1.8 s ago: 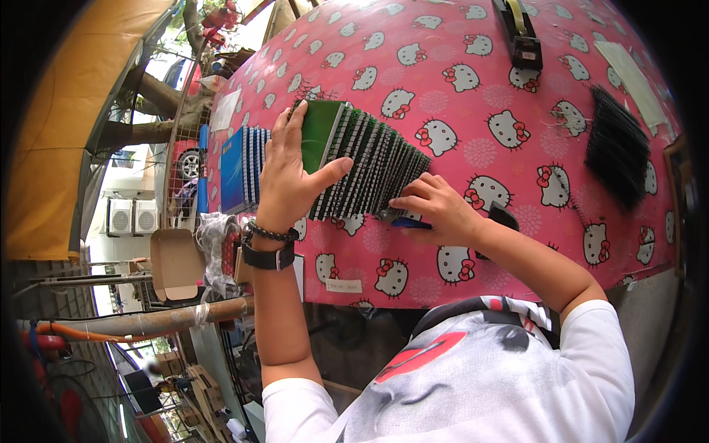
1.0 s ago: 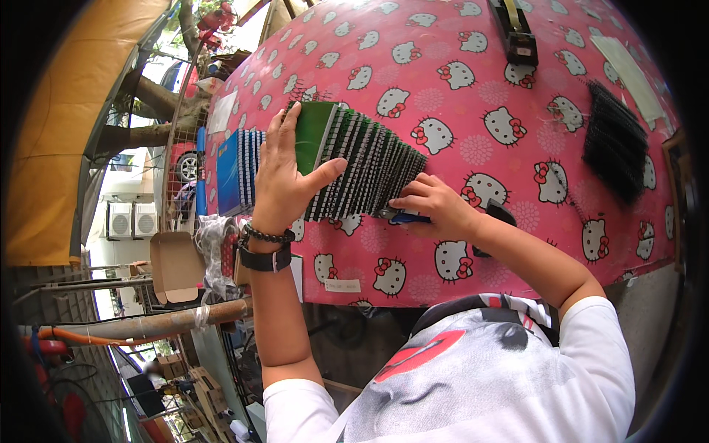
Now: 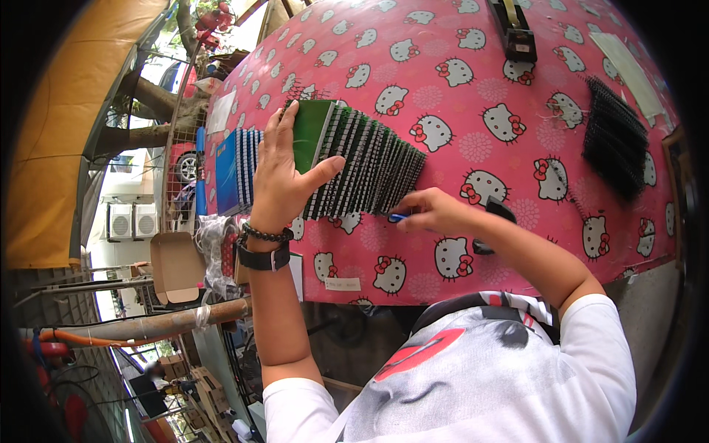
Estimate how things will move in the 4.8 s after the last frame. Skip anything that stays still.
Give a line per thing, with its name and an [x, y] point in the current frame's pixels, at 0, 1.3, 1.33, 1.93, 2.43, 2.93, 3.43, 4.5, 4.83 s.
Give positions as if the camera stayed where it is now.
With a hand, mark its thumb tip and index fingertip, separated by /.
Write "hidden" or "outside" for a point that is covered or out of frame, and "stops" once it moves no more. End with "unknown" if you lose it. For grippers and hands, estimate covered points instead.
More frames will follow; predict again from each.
blue-handled cutting pliers: [398, 217] [406, 217] [405, 219] [410, 218] [406, 217] [436, 234] [416, 219] [413, 221] [417, 216]
right hand: [403, 226]/[396, 213] [410, 231]/[401, 213] [412, 230]/[401, 209] [413, 230]/[407, 209] [410, 224]/[409, 216] [431, 242]/[423, 230] [417, 234]/[427, 218] [409, 233]/[419, 223] [421, 229]/[423, 209]

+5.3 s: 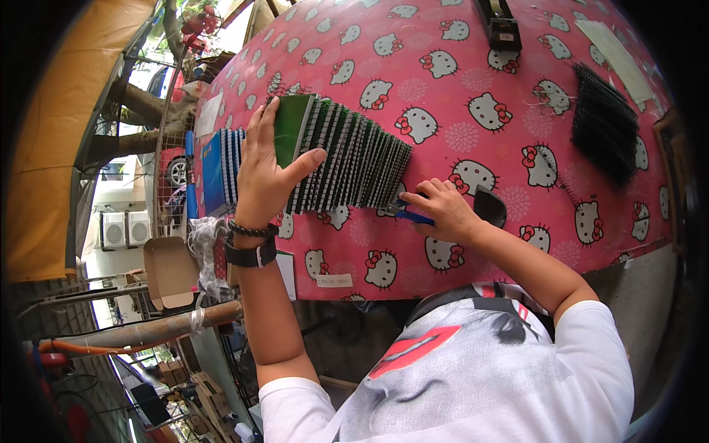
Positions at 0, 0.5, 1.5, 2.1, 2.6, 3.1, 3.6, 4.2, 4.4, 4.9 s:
right hand: [416, 224]/[403, 196] [417, 226]/[414, 202] [421, 220]/[409, 193] [412, 221]/[412, 208] [412, 216]/[414, 210] [415, 218]/[413, 202] [418, 221]/[415, 198] [419, 221]/[418, 202] [417, 218]/[418, 206] [415, 219]/[415, 200]

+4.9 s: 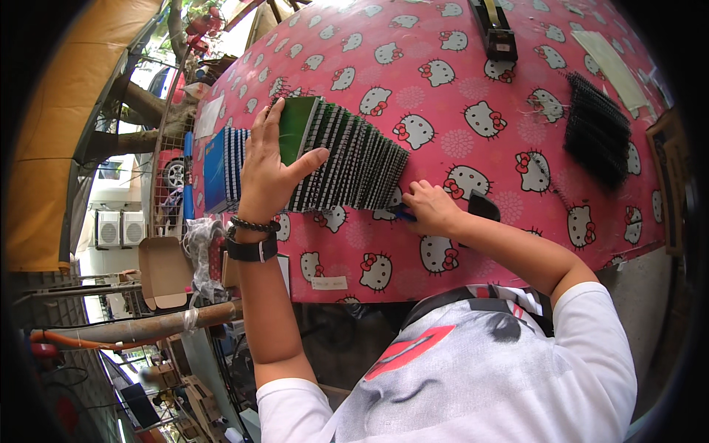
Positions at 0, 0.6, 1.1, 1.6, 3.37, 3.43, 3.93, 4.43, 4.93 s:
blue-handled cutting pliers: [404, 213] [417, 219] [492, 191] [459, 202] [502, 137] stops
stack of green spiral notebooks: [331, 153] [331, 153] [341, 148] [345, 151] [408, 130] [407, 130] [411, 131] [394, 135] [404, 134]
left hand: [324, 153]/[277, 100] [290, 134]/[252, 98] [299, 184]/[303, 167] [358, 199]/[359, 192] [401, 204]/[396, 192] [406, 214]/[401, 200] [396, 188]/[387, 172] [362, 176]/[374, 165] [384, 170]/[396, 151]
right hand: [410, 224]/[411, 205] [429, 229]/[430, 208] [494, 203]/[493, 174] [465, 193]/[458, 177] [445, 132]/[436, 139] [442, 131]/[431, 140] [443, 140]/[435, 140] [449, 126]/[428, 133] [454, 134]/[439, 146]

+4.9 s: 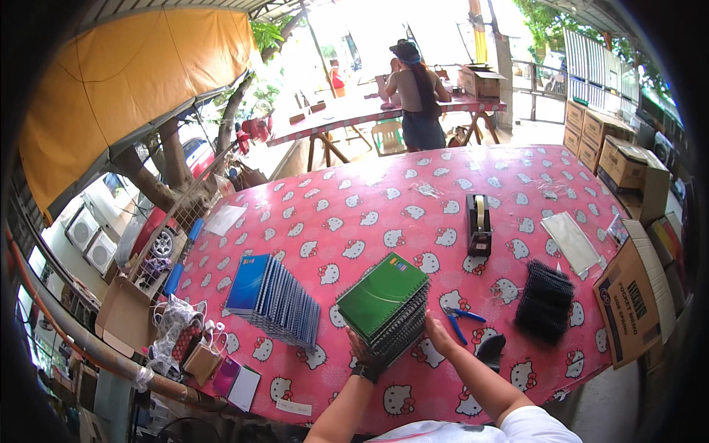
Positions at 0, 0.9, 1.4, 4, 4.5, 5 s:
blue-handled cutting pliers: [458, 318] [458, 318] [458, 318] [462, 324] [448, 337] [437, 346]
left hand: [364, 332]/[376, 319] [317, 310]/[348, 293] [311, 298]/[333, 276] unknown
right hand: [426, 312]/[411, 320] [417, 261]/[384, 277] [432, 246]/[396, 240] [467, 318]/[456, 316] [448, 338]/[438, 330] [423, 351]/[430, 330]

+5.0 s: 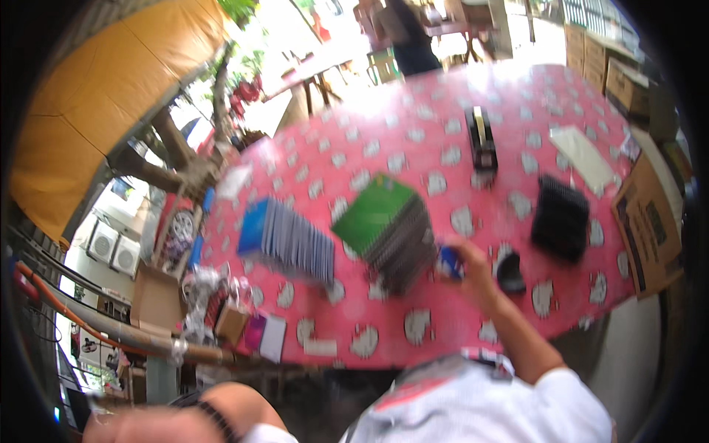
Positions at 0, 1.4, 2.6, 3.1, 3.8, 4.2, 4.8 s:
blue-handled cutting pliers: [450, 261] [403, 271] [406, 274] [407, 274] [406, 277] [412, 274] [423, 270]
left hand: outside/[164, 426] [372, 270]/[364, 266] [365, 275]/[361, 267] [366, 275]/[363, 269] [374, 276]/[369, 270] [373, 275]/[370, 271] [358, 282]/[355, 277]
right hand: [436, 268]/[440, 245] [419, 287]/[416, 256] [420, 288]/[418, 256] [422, 287]/[421, 257] [419, 289]/[420, 259] [429, 288]/[424, 258] [432, 282]/[434, 259]

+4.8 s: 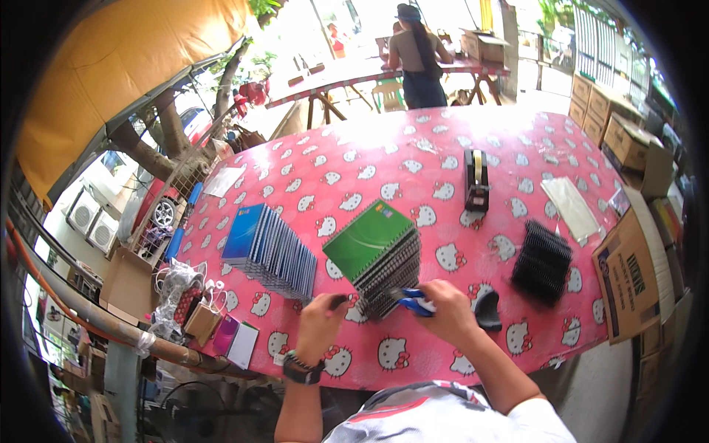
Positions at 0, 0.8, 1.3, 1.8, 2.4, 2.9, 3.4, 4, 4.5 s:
blue-handled cutting pliers: [413, 300] [501, 260] [504, 254] [493, 279] [409, 307] stops
black spiral coil offcuts: [338, 301] [170, 348] hidden hidden hidden hidden hidden hidden hidden
left hand: [344, 302]/[341, 297] [170, 349]/[178, 333] [260, 398]/[250, 408] [254, 329]/[256, 320] [376, 303]/[366, 293] [375, 306]/[367, 296] [372, 305]/[366, 296] [379, 309]/[370, 300] [373, 307]/[365, 300]
right hand: [417, 313]/[421, 290] [484, 269]/[493, 247] [489, 263]/[494, 241] [474, 292]/[480, 272] [412, 319]/[413, 292] [412, 318]/[411, 293] [415, 318]/[411, 292] stops

